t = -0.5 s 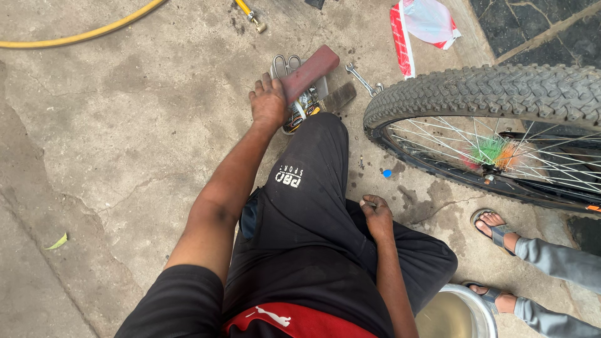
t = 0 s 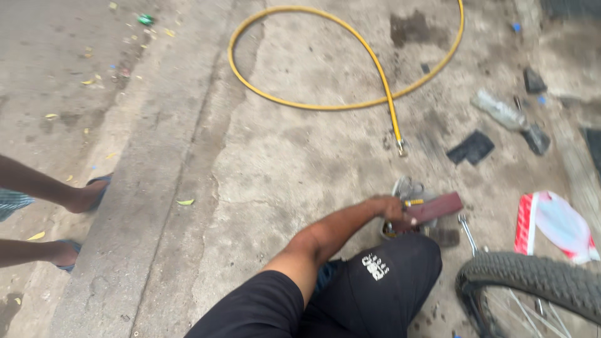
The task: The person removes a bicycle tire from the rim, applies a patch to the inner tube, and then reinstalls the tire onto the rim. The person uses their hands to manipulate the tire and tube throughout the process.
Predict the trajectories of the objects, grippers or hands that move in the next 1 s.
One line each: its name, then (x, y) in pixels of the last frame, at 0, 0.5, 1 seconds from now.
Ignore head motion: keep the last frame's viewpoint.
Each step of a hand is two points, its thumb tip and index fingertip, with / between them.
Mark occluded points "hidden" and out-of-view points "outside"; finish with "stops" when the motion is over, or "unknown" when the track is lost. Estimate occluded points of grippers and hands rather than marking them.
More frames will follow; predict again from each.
reddish rectangular block bunched with small hand tools: (430, 209) (427, 204) (419, 162)
left hand: (412, 222)/(398, 215) (397, 215)/(391, 201) (401, 172)/(403, 164)
right hand: (405, 298)/(405, 301) (409, 282)/(406, 292) outside

